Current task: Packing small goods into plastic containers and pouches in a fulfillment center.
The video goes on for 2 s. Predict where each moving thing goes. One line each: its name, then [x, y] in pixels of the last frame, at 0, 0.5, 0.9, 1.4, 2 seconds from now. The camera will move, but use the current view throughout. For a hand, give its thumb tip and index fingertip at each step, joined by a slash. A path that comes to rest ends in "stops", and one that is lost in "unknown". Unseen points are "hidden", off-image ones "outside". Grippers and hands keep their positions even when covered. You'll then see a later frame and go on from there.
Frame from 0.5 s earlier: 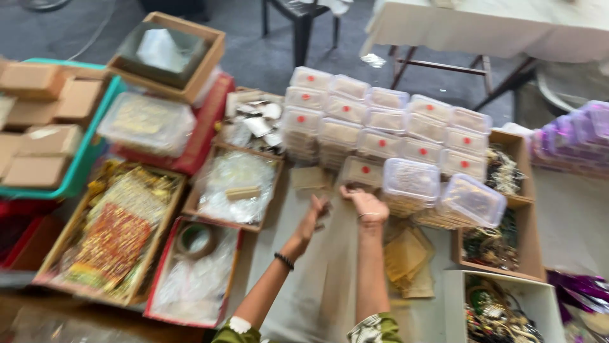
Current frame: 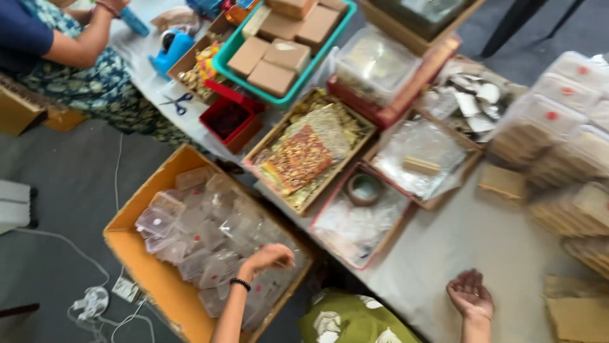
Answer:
empty clear plastic container: hidden [234, 229] [258, 225] [352, 268] [432, 331]
left hand: [287, 252]/[292, 256] [253, 222]/[259, 217] [265, 244]/[256, 235] [325, 268]/[303, 222] [426, 306]/[434, 301]
right hand: [481, 284]/[481, 272] [457, 288]/[452, 282] [354, 276]/[354, 260] [369, 283]/[381, 263] outside/[454, 330]

